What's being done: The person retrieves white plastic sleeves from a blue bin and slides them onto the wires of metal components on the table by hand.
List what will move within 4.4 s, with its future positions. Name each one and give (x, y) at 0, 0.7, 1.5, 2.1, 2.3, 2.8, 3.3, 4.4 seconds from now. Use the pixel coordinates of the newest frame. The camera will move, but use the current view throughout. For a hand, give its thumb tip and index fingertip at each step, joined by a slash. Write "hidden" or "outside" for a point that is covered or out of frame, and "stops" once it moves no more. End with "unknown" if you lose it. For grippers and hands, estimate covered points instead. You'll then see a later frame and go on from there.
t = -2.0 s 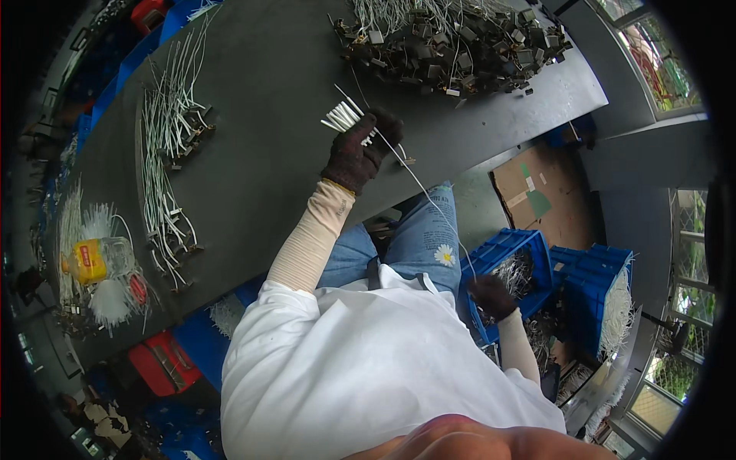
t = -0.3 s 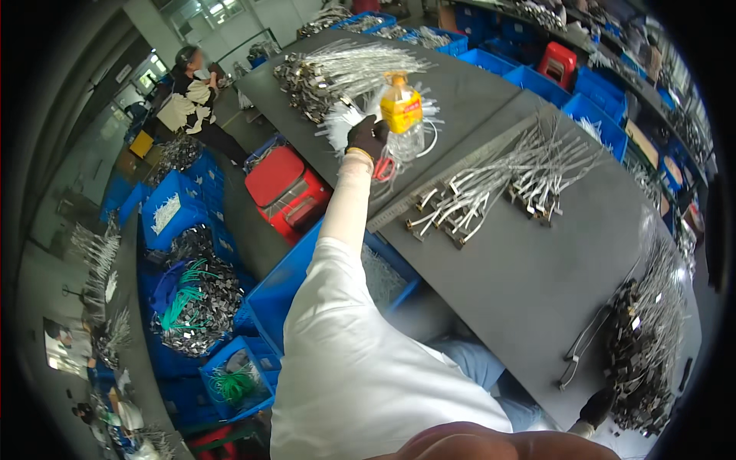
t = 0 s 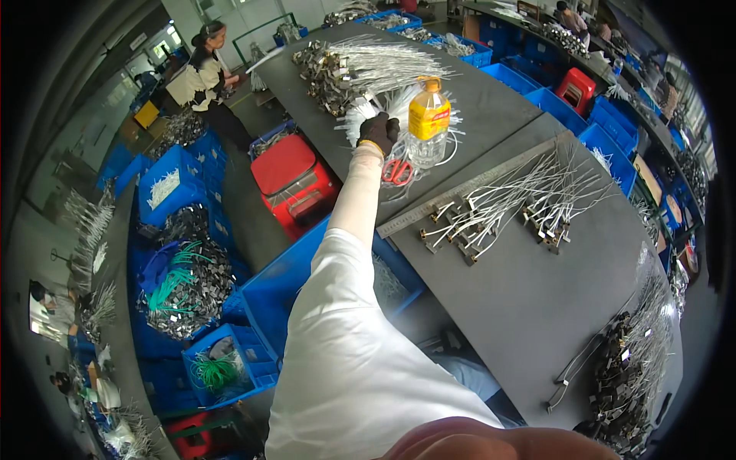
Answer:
bunch of white plastic sleeves: hidden (408, 154) (513, 311) (556, 409) (564, 422) (579, 358) (555, 393) (560, 366)
metal component with white wire: hidden hidden hidden (553, 436) (528, 450) (523, 422) (584, 362) (577, 356)
left hand: (393, 121)/(395, 124) (395, 126)/(389, 119) (466, 196)/(471, 182) (552, 421)/(550, 423) (564, 433)/(563, 438) (586, 368)/(588, 373) (556, 408)/(554, 415) (561, 375)/(557, 377)
right hand: (577, 430)/(582, 430) (581, 431)/(592, 429) (583, 446)/(586, 437) outside outside outside (514, 439)/(511, 433) (547, 391)/(557, 388)

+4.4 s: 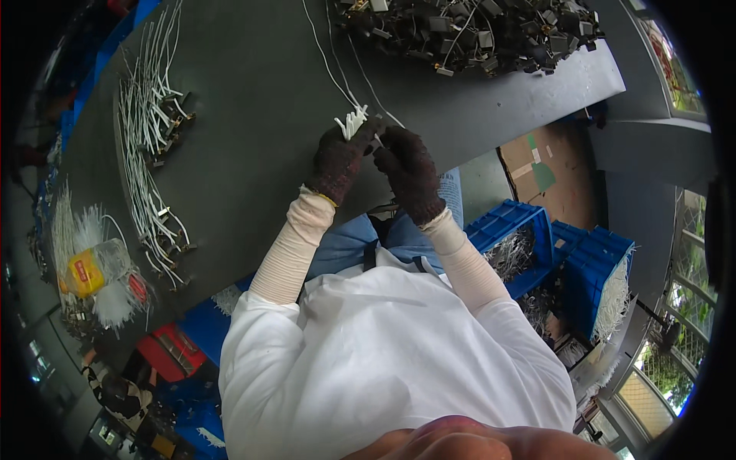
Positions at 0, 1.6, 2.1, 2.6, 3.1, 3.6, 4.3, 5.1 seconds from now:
bunch of white plastic sleeves: (352, 123) (421, 63) (433, 137) (424, 51) (450, 70) (438, 39) (400, 56) (352, 129)
metal component with white wire: hidden (453, 21) (476, 58) (478, 59) (470, 62) (477, 166) (459, 176) (327, 55)
left hand: (367, 126)/(372, 127) (465, 94)/(468, 81) (464, 142)/(471, 138) (459, 71)/(457, 73) (476, 84)/(482, 82) (469, 59)/(480, 57) (432, 56)/(455, 64) (378, 134)/(391, 125)
right hand: (383, 155)/(388, 134) (477, 142)/(485, 121) (481, 158)/(490, 138) (487, 150)/(491, 129) (475, 162)/(480, 148) (475, 288)/(471, 280) (476, 297)/(473, 290) (385, 168)/(398, 130)

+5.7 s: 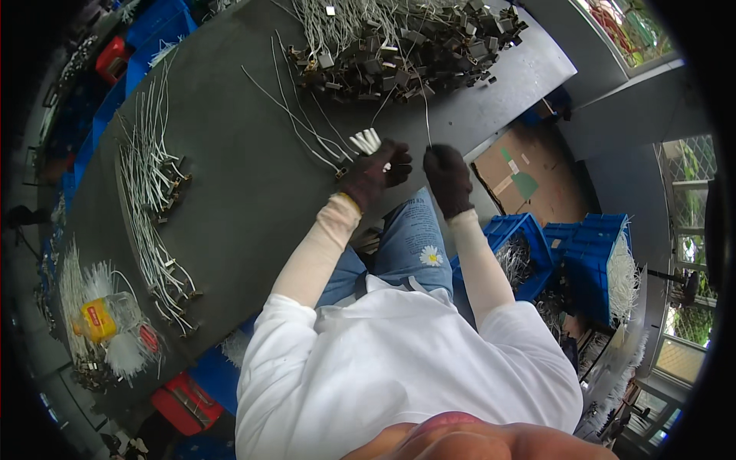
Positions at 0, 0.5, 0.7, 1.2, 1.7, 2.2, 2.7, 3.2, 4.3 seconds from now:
bunch of white plastic sleeves: (367, 143) (384, 108) (364, 111) (359, 128) (311, 147) (288, 162) (370, 127) (389, 94) (356, 142)
metal component with white wire: (425, 106) (454, 211) (440, 205) (418, 191) (344, 109) (309, 116) hidden hidden hidden
metal component with white wire: (384, 103) (384, 103) (384, 103) (384, 103) (384, 103) (384, 103) (425, 114) (463, 198) (411, 177)
left hand: (390, 143)/(403, 148) (406, 104)/(423, 110) (383, 101)/(405, 103) (380, 125)/(402, 128) (340, 146)/(356, 141) (309, 163)/(310, 167) (395, 140)/(401, 135) (424, 104)/(426, 99) (385, 142)/(398, 143)
right hand: (428, 161)/(436, 148) (472, 323)/(470, 319) (472, 320)/(469, 316) (463, 296)/(460, 289) (379, 214)/(379, 185) (377, 173)/(381, 155) (416, 171)/(412, 171) (471, 315)/(468, 319) (465, 281)/(459, 274)

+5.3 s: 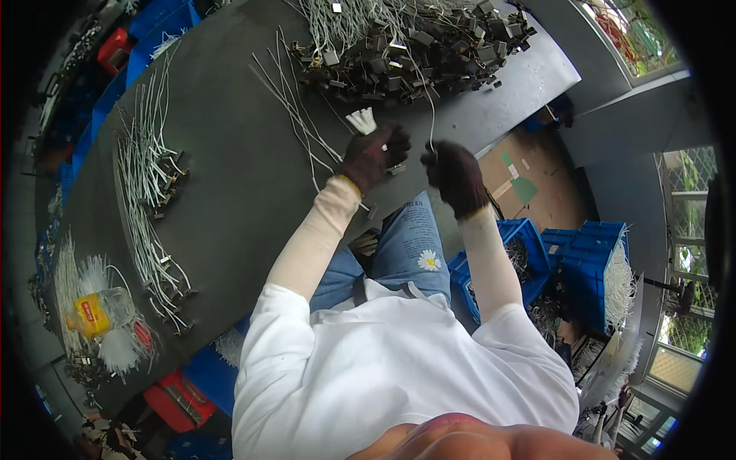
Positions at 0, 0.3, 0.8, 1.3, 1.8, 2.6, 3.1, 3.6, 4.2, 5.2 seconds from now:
bunch of white plastic sleeves: (363, 122) (402, 100) (346, 98) (343, 101) (370, 175) (313, 149) (377, 128) (393, 109) (353, 107) (318, 176)
metal component with white wire: (427, 92) (449, 174) (424, 204) (422, 200) (342, 112) (319, 135) hidden hidden hidden hidden
metal component with white wire: hidden hidden hidden hidden hidden hidden (438, 93) (453, 203) (432, 195) (325, 148)
left hand: (388, 124)/(399, 128) (422, 99)/(439, 103) (369, 93)/(394, 91) (365, 99)/(393, 100) (394, 186)/(399, 174) (332, 151)/(332, 160) (399, 135)/(408, 137) (417, 111)/(430, 113) (381, 103)/(393, 100) (346, 173)/(363, 164)
right hand: (435, 158)/(431, 148) (472, 297)/(469, 298) (477, 316)/(475, 314) (478, 311)/(477, 313) (403, 211)/(394, 215) (398, 162)/(398, 150) (443, 130)/(451, 116) (470, 315)/(470, 313) (475, 317)/(475, 314) (381, 202)/(370, 190)

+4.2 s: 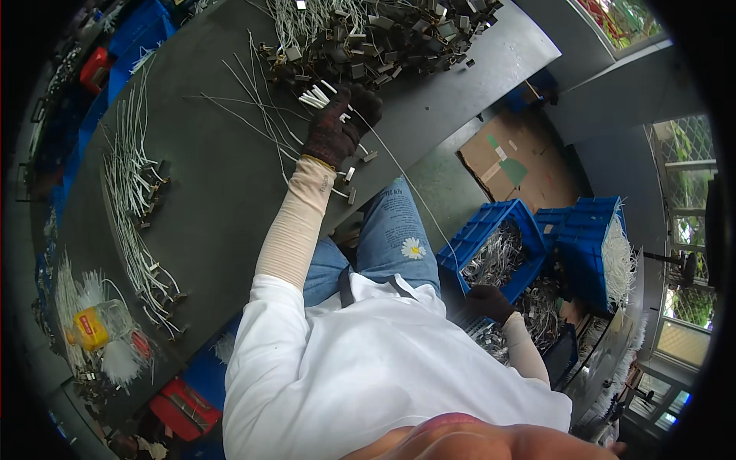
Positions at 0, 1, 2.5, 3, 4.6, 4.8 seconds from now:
bunch of white plastic sleeves: (317, 99) (286, 170) (317, 95) (294, 99) (252, 158) (280, 144)
metal component with white wire: (408, 179) (291, 141) hidden hidden hidden hidden
metal component with white wire: hidden hidden (415, 195) (409, 188) (278, 177) hidden
left hand: (345, 92)/(357, 88) (312, 164)/(330, 153) (343, 86)/(364, 82) (309, 84)/(340, 77) (280, 149)/(290, 154) (307, 135)/(325, 135)
right hand: (469, 302)/(469, 299) (351, 189)/(340, 178) (470, 313)/(463, 311) (483, 300)/(475, 298) (371, 105)/(381, 88) (375, 80)/(385, 71)

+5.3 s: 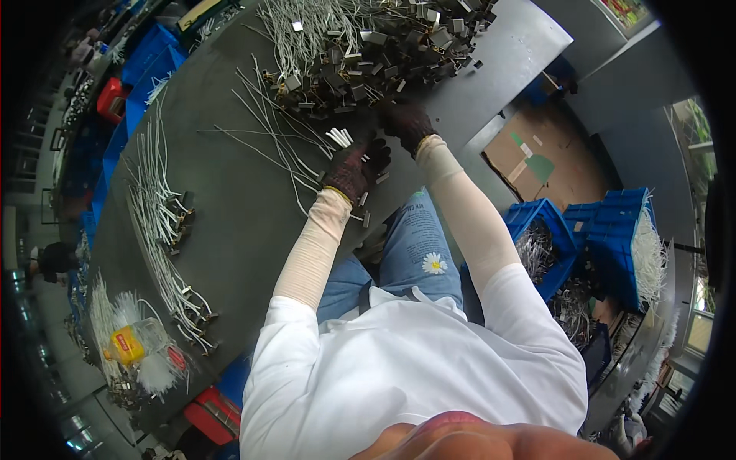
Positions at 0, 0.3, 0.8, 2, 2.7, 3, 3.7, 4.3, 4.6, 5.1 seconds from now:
bunch of white plastic sleeves: (342, 139) (355, 124) (348, 143) (342, 169) (277, 196) (269, 197) (303, 169) (344, 128) (305, 132) (302, 131)
metal component with white wire: (379, 100) (405, 139) (431, 227) (363, 173) (286, 161) (287, 167) hidden hidden hidden hidden
metal component with white wire: hidden hidden (385, 114) (385, 114) (385, 114) (385, 114) (393, 107) (442, 209) (426, 206) (428, 205)
left hand: (374, 156)/(376, 134) (385, 130)/(394, 122) (374, 137)/(389, 133) (366, 169)/(390, 171) (299, 181)/(319, 170) (309, 186)/(320, 175) (333, 172)/(344, 167) (368, 117)/(385, 119) (332, 118)/(351, 111) (326, 118)/(348, 112)
right hand: (381, 100)/(381, 104) (449, 188)/(445, 189) (495, 327)/(493, 320) (457, 267)/(449, 261) (360, 216)/(353, 201) (353, 209)/(346, 199) (411, 139)/(419, 124) (498, 315)/(497, 313) (504, 306)/(501, 305) (512, 303)/(513, 305)

